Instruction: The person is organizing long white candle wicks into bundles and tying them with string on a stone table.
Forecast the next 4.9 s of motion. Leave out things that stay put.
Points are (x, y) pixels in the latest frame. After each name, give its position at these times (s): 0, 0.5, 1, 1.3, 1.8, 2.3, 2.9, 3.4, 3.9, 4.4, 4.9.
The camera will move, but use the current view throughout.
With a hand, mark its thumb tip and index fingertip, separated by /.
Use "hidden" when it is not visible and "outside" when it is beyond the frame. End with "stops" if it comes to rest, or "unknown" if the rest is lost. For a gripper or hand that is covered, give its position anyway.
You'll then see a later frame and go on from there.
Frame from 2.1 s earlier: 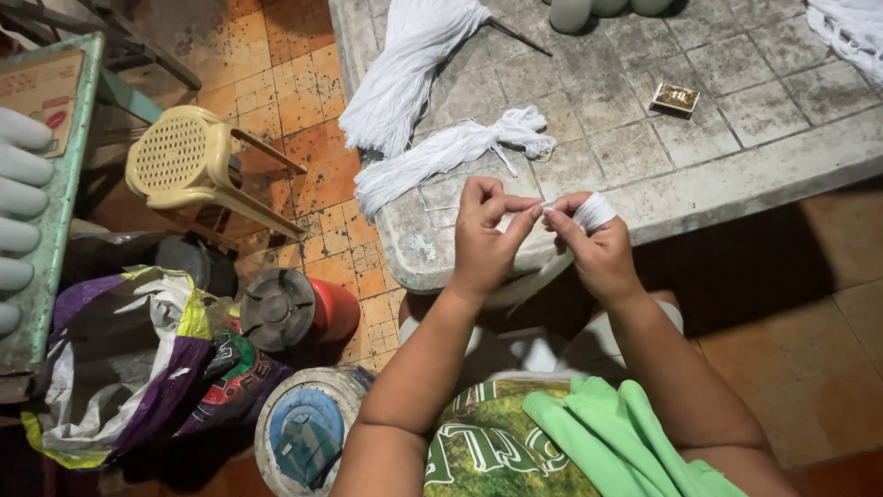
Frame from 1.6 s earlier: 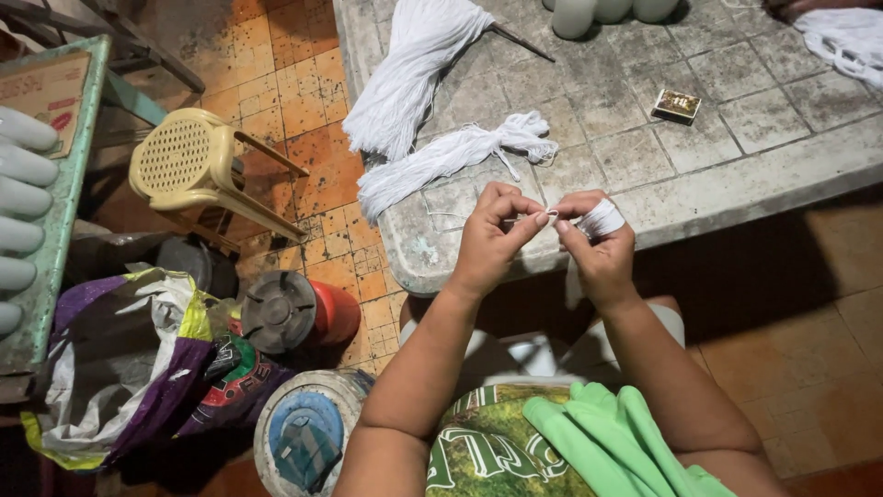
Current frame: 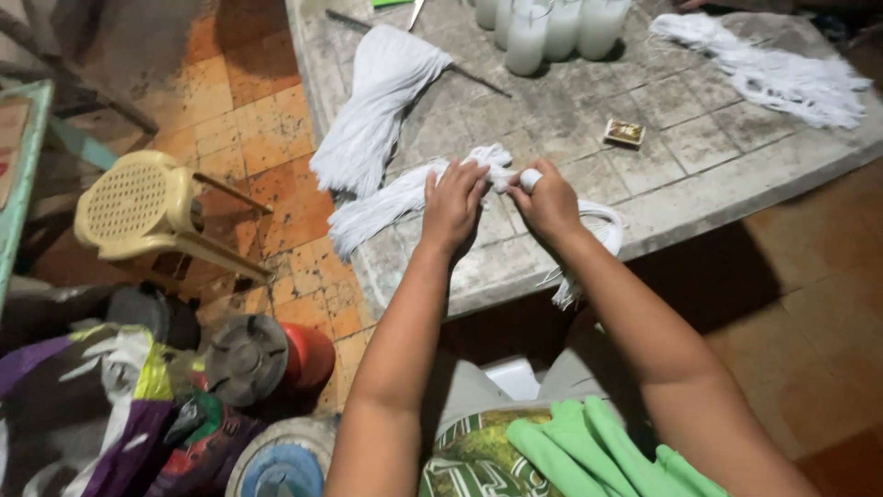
small looped bundle of white wicks: (533, 181) (840, 163) (618, 173) (639, 175) (645, 173) (650, 174) (648, 175) (735, 202) (552, 246) (545, 255) (568, 255)
left hand: (484, 181)/(487, 167) (492, 188)/(487, 170) (514, 214)/(517, 213) (387, 233)/(386, 234) (390, 231)/(389, 229) (406, 229)/(401, 232) (409, 240)/(401, 235) (414, 250)/(402, 236) (527, 249)/(533, 224) (527, 263)/(525, 255) (518, 255)/(514, 249)
right hand: (507, 191)/(518, 182) (851, 117)/(864, 117) (577, 177)/(580, 180) (607, 186)/(611, 188) (616, 176)/(627, 179) (623, 175)/(632, 177) (624, 183)/(625, 185) (687, 200)/(691, 203) (523, 251)/(528, 241) (518, 252)/(513, 259) (526, 257)/(524, 255)

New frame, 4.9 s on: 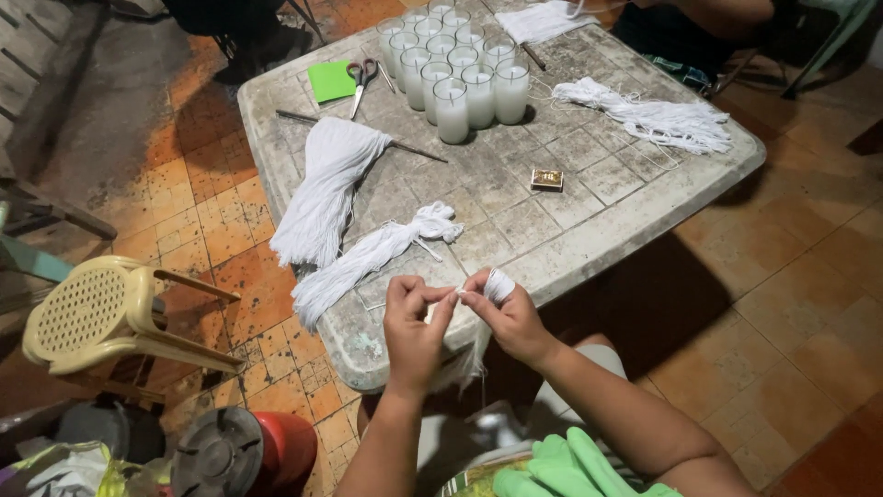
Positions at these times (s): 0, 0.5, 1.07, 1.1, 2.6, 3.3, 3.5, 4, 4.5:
small looped bundle of white wicks: (498, 287) (504, 287) (504, 273) (505, 272) (525, 189) (472, 225) (477, 222) (694, 201) (544, 218)
left hand: (455, 294)/(451, 289) (458, 294)/(455, 295) (458, 295)/(454, 290) (459, 295)/(455, 290) (429, 238)/(431, 232) (431, 243)/(433, 233) (434, 246)/(433, 232) (428, 241)/(426, 225) (448, 268)/(454, 267)
right hand: (463, 294)/(462, 293) (462, 295)/(463, 291) (480, 273)/(475, 281) (482, 274)/(479, 282) (528, 211)/(526, 187) (450, 243)/(451, 238) (455, 239)/(455, 235) (692, 151)/(697, 167) (519, 228)/(521, 231)

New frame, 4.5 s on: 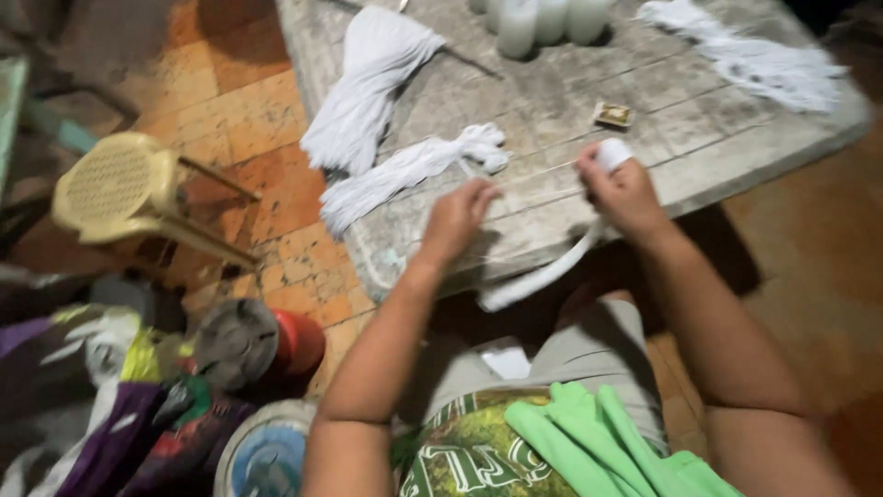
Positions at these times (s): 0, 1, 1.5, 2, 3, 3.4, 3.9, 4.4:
small looped bundle of white wicks: (613, 155) (624, 160) (624, 160) (685, 159) (566, 220) (518, 258) (560, 213) (569, 207)
left hand: (494, 194)/(499, 195) (386, 237)/(378, 244) (404, 232)/(396, 236) (399, 234)/(391, 226) (506, 227)/(505, 227) (525, 243)/(524, 233) (511, 219)/(510, 214) (514, 214)/(508, 207)
right hand: (581, 162)/(582, 166) (598, 160)/(605, 165) (598, 161)/(604, 167) (656, 163)/(667, 142) (513, 224)/(534, 176) (499, 229)/(496, 233) (522, 213)/(519, 211) (521, 211)/(521, 206)

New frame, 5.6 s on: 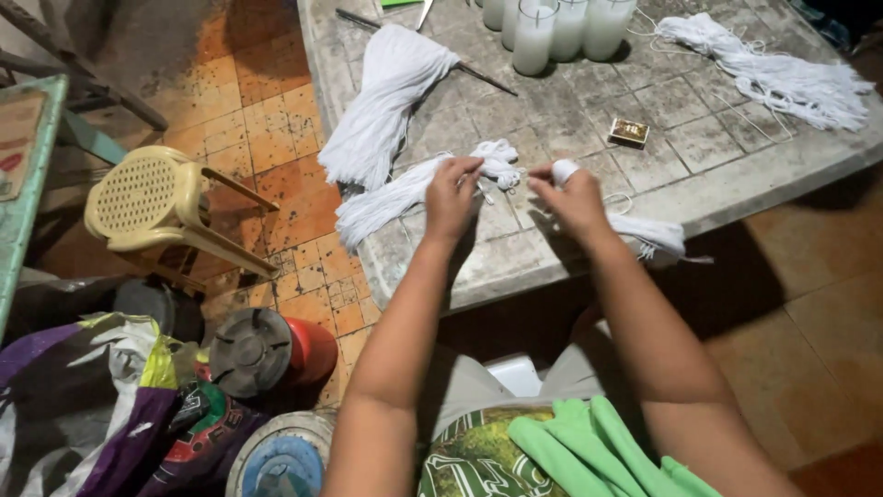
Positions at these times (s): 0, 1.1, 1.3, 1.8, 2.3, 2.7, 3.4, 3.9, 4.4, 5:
small looped bundle of white wicks: (564, 173) (605, 211) (614, 179) (648, 175) (646, 175) (647, 175) (702, 182) (582, 251) (532, 283) (577, 245)
left hand: (478, 174)/(484, 160) (560, 210)/(567, 185) (518, 218)/(522, 225) (372, 238)/(374, 237) (400, 252)/(396, 254) (400, 235)/(399, 242) (425, 227)/(415, 210) (522, 254)/(524, 242) (535, 267)/(535, 258) (528, 250)/(524, 248)
right hand: (527, 187)/(528, 177) (582, 224)/(577, 221) (581, 186)/(580, 188) (619, 179)/(627, 178) (617, 177)/(626, 180) (618, 179)/(625, 181) (651, 175)/(678, 153) (526, 251)/(540, 212) (517, 260)/(503, 251) (536, 238)/(533, 237)

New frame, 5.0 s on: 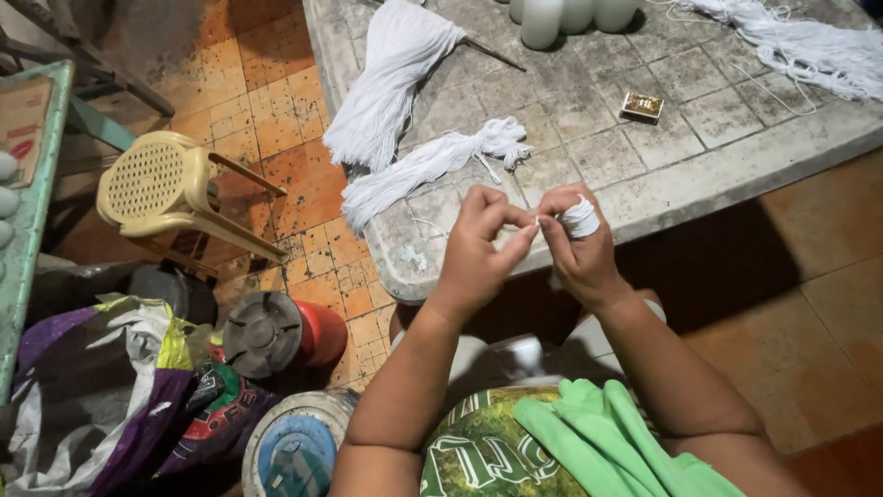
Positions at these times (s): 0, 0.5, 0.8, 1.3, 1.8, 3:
small looped bundle of white wicks: (579, 218) (593, 214) (554, 231) (631, 185) (543, 157) (615, 154)
left hand: (529, 225)/(525, 223) (533, 222)/(529, 215) (537, 215)/(534, 208) (573, 237)/(580, 235) (479, 155)/(483, 144) (527, 195)/(539, 201)
right hand: (537, 212)/(535, 211) (549, 211)/(550, 215) (556, 247)/(513, 197) (680, 125)/(628, 104) (511, 176)/(516, 164) (575, 163)/(574, 161)

